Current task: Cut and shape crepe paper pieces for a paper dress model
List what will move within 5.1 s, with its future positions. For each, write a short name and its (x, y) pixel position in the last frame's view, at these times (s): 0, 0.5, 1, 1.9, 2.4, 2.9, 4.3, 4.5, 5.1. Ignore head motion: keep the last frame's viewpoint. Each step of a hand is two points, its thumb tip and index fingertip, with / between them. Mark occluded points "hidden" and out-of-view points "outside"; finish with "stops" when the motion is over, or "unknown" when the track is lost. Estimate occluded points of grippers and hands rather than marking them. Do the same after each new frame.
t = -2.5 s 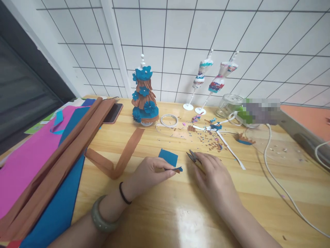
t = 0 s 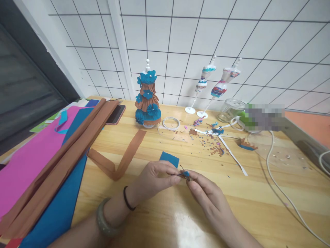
yellow and green thread snips: (188, 180) (188, 179) (196, 167) (206, 168) stops
left hand: (181, 179)/(185, 179) (181, 179)/(185, 179) (180, 177)/(184, 177) (177, 178)/(182, 180) (177, 177)/(176, 183) (176, 177)/(175, 183) (174, 175)/(174, 180) (174, 175)/(175, 179) (176, 177)/(178, 179)
right hand: (189, 182)/(178, 172) (188, 182)/(177, 173) (198, 171)/(193, 158) (185, 186)/(182, 168) (188, 173)/(185, 165) (185, 177)/(182, 168) (190, 173)/(186, 166) (187, 174)/(183, 166) (181, 186)/(177, 173)

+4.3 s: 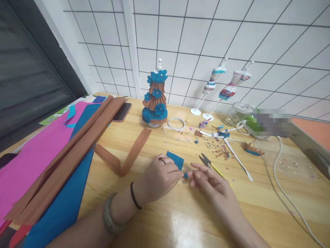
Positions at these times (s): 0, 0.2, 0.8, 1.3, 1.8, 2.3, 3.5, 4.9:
small blue and brown crepe paper piece: (185, 176) (186, 176) (187, 177) (186, 179) (186, 176) (184, 179) (173, 155) (179, 162)
white tape roll: (176, 123) (176, 123) (176, 123) (176, 123) (176, 123) (176, 123) (176, 123) (200, 167)
left hand: (180, 175)/(179, 179) (180, 174)/(181, 179) (182, 176)/(184, 179) (182, 177)/(183, 180) (181, 176)/(183, 179) (182, 180)/(182, 181) (168, 157)/(169, 159) (181, 163)/(179, 168)
right hand: (197, 174)/(192, 167) (193, 175)/(189, 166) (186, 186)/(183, 173) (189, 183)/(186, 179) (191, 182)/(189, 178) (190, 183)/(185, 181) (189, 156)/(187, 155) (194, 183)/(193, 182)

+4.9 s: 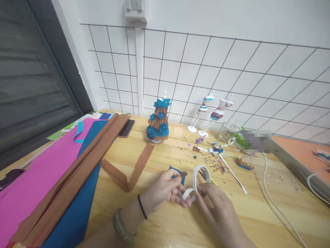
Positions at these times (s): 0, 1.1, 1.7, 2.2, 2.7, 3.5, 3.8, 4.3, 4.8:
small blue and brown crepe paper piece: (183, 175) (192, 185) (194, 187) (193, 188) (190, 183) (192, 189) stops
white tape roll: (201, 180) (205, 191) (204, 196) (208, 202) (202, 200) (201, 200) (201, 201) (201, 203) (201, 204)
left hand: (185, 176)/(183, 181) (194, 185)/(187, 188) (195, 189)/(190, 194) (193, 190)/(190, 194) (185, 186)/(186, 190) (186, 192)/(188, 197) (187, 193)/(187, 199) (186, 193)/(188, 199) (187, 194)/(191, 198)
right hand: (197, 195)/(196, 195) (201, 208)/(193, 202) (203, 200)/(199, 206) (209, 185)/(203, 191) (197, 202)/(195, 210) (195, 197)/(190, 191) (195, 197)/(191, 189) (197, 195)/(195, 183) (195, 195)/(196, 181)

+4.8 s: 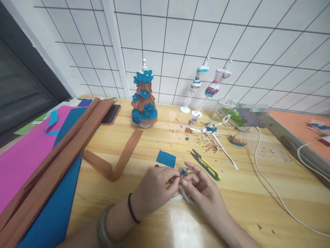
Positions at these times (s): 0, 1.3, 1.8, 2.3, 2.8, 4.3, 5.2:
small blue and brown crepe paper piece: (183, 174) (186, 178) (187, 181) (187, 181) (188, 181) (187, 177) (185, 181)
left hand: (175, 178)/(179, 182) (179, 180)/(181, 186) (181, 181)/(181, 186) (180, 182)/(180, 185) (181, 185)/(184, 188) (180, 180)/(188, 182) (180, 182)/(181, 191)
right hand: (183, 179)/(186, 164) (183, 183)/(181, 175) (184, 184)/(183, 181) (184, 184)/(183, 184) (184, 184)/(184, 183) (184, 181)/(182, 179) (181, 184)/(179, 183)

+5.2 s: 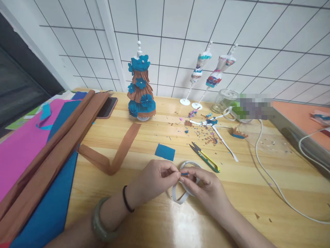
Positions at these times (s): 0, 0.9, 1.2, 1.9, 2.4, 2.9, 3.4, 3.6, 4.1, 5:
small blue and brown crepe paper piece: (184, 174) (182, 177) (187, 176) (185, 175) (185, 174) (181, 168) (181, 167) (181, 165) (179, 163) (181, 167)
left hand: (179, 175)/(180, 183) (182, 181)/(182, 178) (178, 178)/(187, 180) (179, 177)/(180, 182) (179, 175)/(183, 180) (174, 169)/(179, 175) (172, 169)/(178, 172) (173, 168)/(177, 172) (176, 167)/(176, 168) (178, 169)/(177, 169)
right hand: (180, 177)/(178, 176) (183, 179)/(183, 179) (183, 179)/(183, 178) (181, 179)/(182, 176) (183, 180)/(179, 174) (187, 172)/(181, 167) (192, 164)/(184, 158) (190, 166)/(185, 156) (190, 167)/(186, 155) (179, 173)/(177, 175)

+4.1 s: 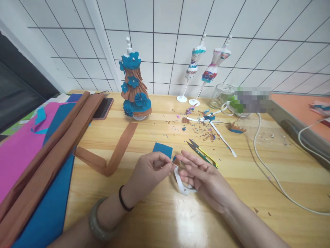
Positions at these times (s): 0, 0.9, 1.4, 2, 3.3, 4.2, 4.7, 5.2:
small blue and brown crepe paper piece: (176, 162) (178, 165) (178, 164) (179, 167) (177, 166) (177, 165) (177, 166) (180, 168)
left hand: (173, 166)/(172, 166) (175, 168)/(174, 168) (175, 168)/(174, 168) (178, 169)/(175, 170) (173, 171)/(177, 170) (171, 169)/(175, 171) (172, 171)/(174, 175) (174, 171)/(176, 174)
right hand: (186, 165)/(183, 153) (176, 172)/(174, 174) (176, 173)/(179, 177) (178, 174)/(178, 175) (176, 170)/(177, 174) (175, 172)/(175, 172) (175, 173)/(174, 168) (177, 174)/(180, 170)

